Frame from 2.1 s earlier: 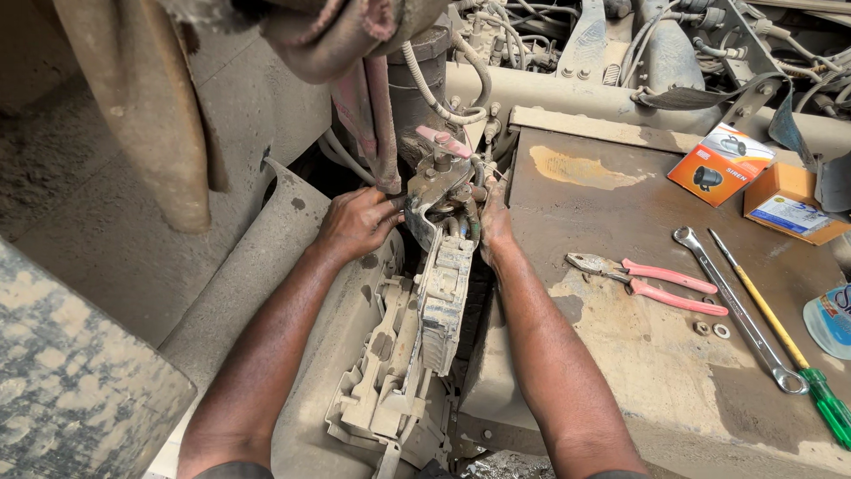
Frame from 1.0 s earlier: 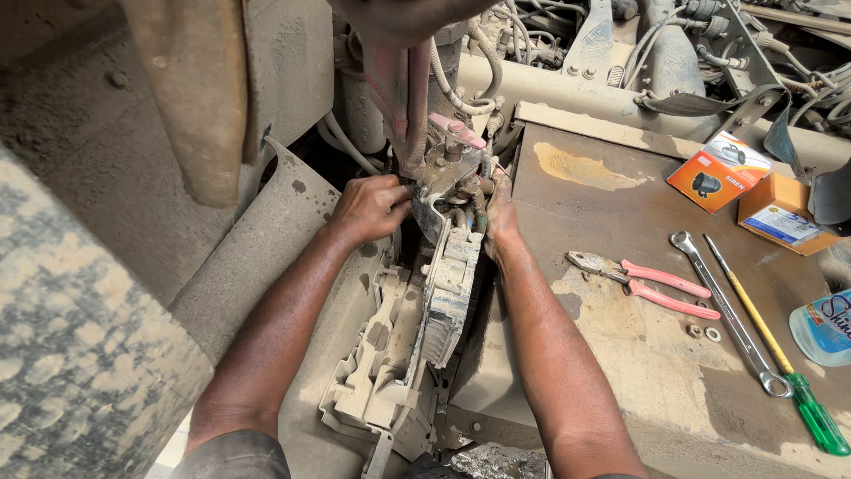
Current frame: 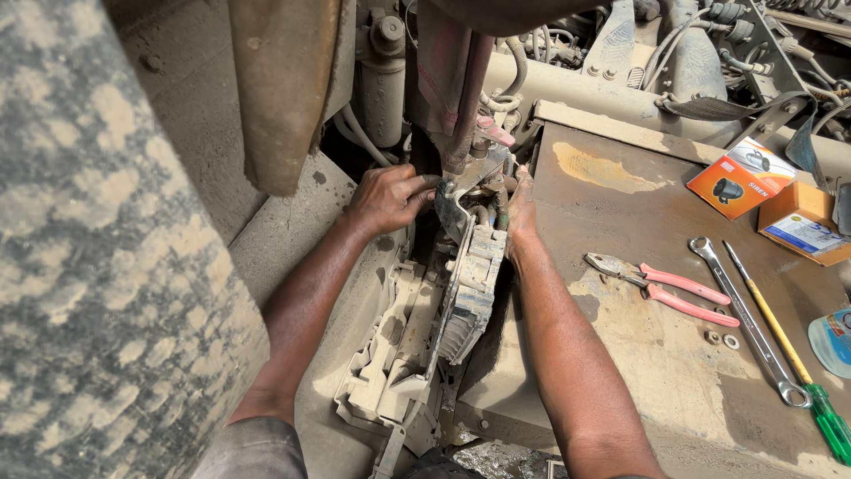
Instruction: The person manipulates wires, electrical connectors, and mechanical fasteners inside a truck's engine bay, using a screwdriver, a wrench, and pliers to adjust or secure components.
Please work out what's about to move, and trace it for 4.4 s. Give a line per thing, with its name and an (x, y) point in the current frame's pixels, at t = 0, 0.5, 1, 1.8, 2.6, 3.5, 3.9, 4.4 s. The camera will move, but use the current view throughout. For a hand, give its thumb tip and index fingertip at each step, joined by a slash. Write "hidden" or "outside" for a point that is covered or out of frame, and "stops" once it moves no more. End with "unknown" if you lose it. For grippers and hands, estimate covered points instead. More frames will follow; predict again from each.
left hand: (432, 197)/(434, 181) (426, 211)/(423, 199) (431, 208)/(428, 198) (433, 198)/(436, 184) (436, 169)/(418, 172) (412, 192)/(404, 184) (432, 211)/(427, 193) (436, 206)/(432, 194)

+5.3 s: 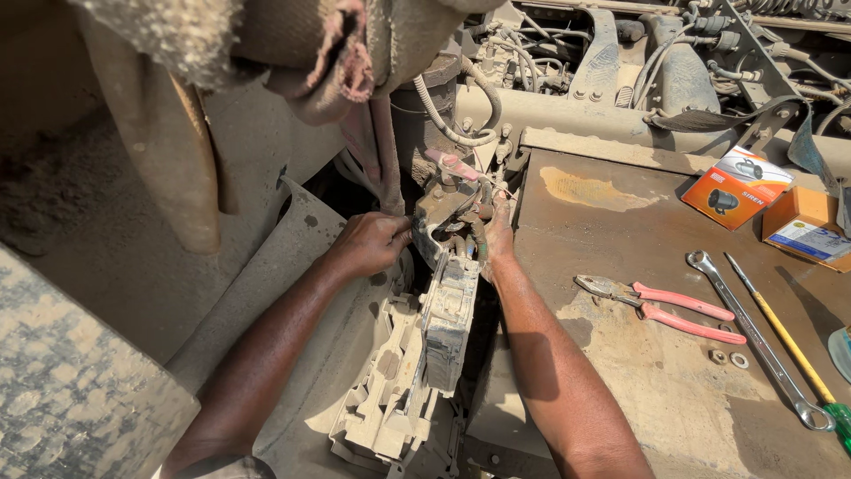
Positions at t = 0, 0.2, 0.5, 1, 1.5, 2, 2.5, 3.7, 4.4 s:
left hand: (411, 235)/(412, 225) (412, 229)/(413, 215) (409, 233)/(412, 221) (416, 211)/(418, 198) (404, 213)/(412, 201) (391, 212)/(403, 196) (406, 238)/(396, 229) (409, 200)/(422, 189) (421, 206)/(419, 193)

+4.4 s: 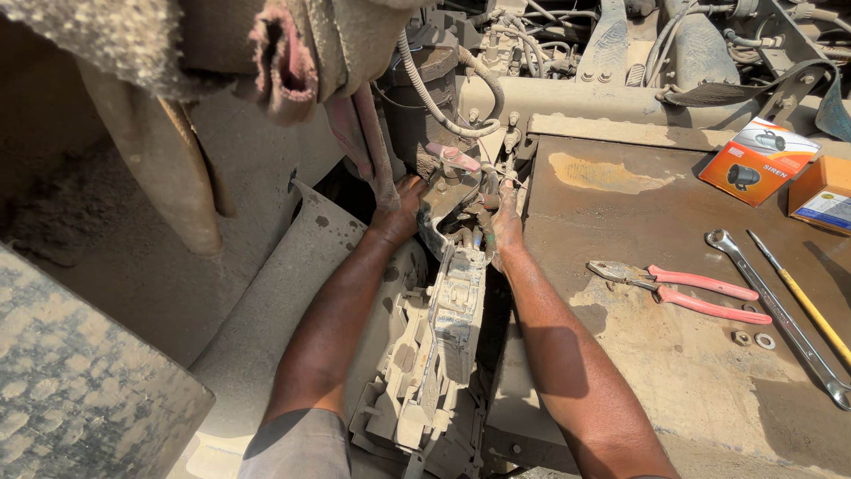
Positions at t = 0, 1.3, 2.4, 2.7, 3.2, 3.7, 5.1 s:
left hand: (429, 202)/(426, 190) (382, 208)/(385, 205) (416, 231)/(404, 227) (417, 231)/(403, 232) (416, 232)/(405, 230) (417, 227)/(408, 223) (413, 204)/(414, 183)
right hand: (509, 184)/(483, 193) (508, 186)/(496, 190) (511, 181)/(486, 188) (513, 180)/(486, 186) (512, 180)/(487, 187) (515, 182)/(495, 184) (492, 198)/(474, 195)

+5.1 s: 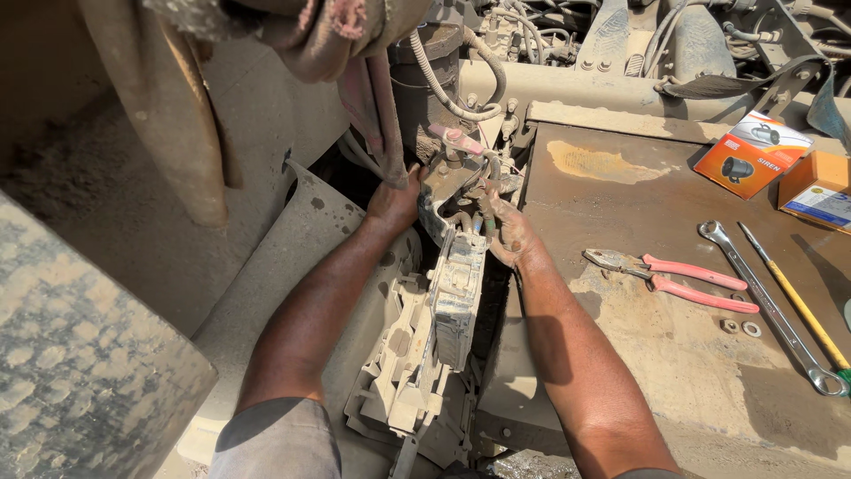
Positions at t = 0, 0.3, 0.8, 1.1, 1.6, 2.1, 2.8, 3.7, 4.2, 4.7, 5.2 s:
silver open-end wrench: hidden hidden hidden hidden (386, 201) (351, 195) (328, 295) (557, 297) (618, 312) (675, 327) (675, 327)
left hand: (412, 193)/(413, 172) (405, 198)/(418, 172) (410, 193)/(407, 183) (403, 203)/(416, 176) (368, 196)/(370, 185) (343, 218)/(339, 217) (323, 320)/(315, 309) (566, 338)/(546, 314) (543, 267)/(495, 236) (518, 249)/(475, 222) (532, 254)/(480, 227)
right hand: (493, 189)/(474, 185) (492, 193)/(469, 200) (481, 205)/(467, 211) (486, 201)/(470, 206) (487, 202)/(470, 199) (521, 177)/(484, 178) (475, 174)/(462, 185) (541, 292)/(522, 272) (586, 250)/(579, 241) (500, 162)/(491, 155) (505, 154)/(494, 145)

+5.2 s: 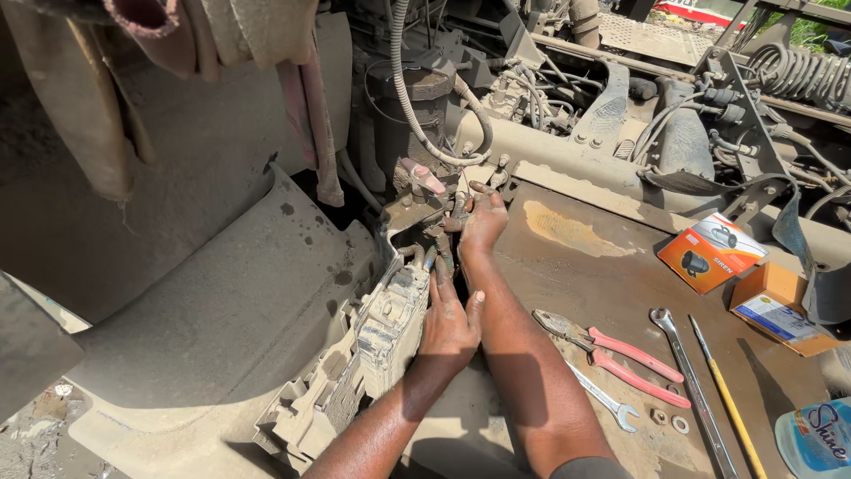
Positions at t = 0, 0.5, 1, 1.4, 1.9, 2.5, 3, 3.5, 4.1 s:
long silver ring spanner: (697, 398) (697, 398) (697, 398) (697, 398) (697, 398) (663, 370) (607, 288) (562, 266) (512, 208)
left hand: (479, 294)/(435, 259) (477, 302)/(437, 258) (474, 305)/(439, 258) (469, 296)/(431, 252) (448, 346)/(442, 320) (353, 223)/(364, 214) (393, 233)/(399, 228) (388, 222)/(393, 220) (405, 231)/(416, 199)
right hand: (479, 195)/(471, 185) (474, 185)/(457, 196) (476, 197)/(468, 206) (473, 209)/(467, 236) (514, 252)/(521, 245) (669, 397)/(687, 387) (620, 307)/(660, 309) (513, 218)/(547, 220) (532, 208)/(546, 209)

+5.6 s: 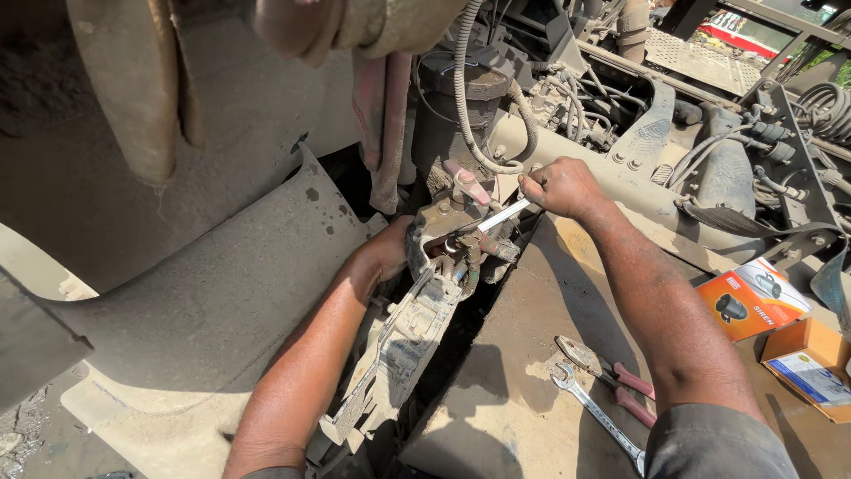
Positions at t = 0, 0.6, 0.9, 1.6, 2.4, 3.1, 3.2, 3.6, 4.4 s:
long silver ring spanner: (508, 213) (595, 310) (546, 336) (502, 325) (495, 284) (496, 276) (501, 275) (508, 280) (511, 312)
left hand: (440, 227)/(452, 220) (430, 232)/(438, 213) (441, 257)/(458, 228) (437, 258)/(451, 248) (438, 258)/(452, 246) (442, 263)/(452, 256) (439, 260)/(451, 257) (438, 251)/(449, 252) (441, 265)/(452, 255)
right hand: (527, 178)/(541, 188) (621, 306)/(646, 318) (569, 341)/(581, 342) (534, 330)/(551, 334) (539, 298)/(560, 288) (539, 272)/(568, 255) (540, 265)/(564, 249) (540, 277)/(558, 261) (546, 331)/(554, 311)

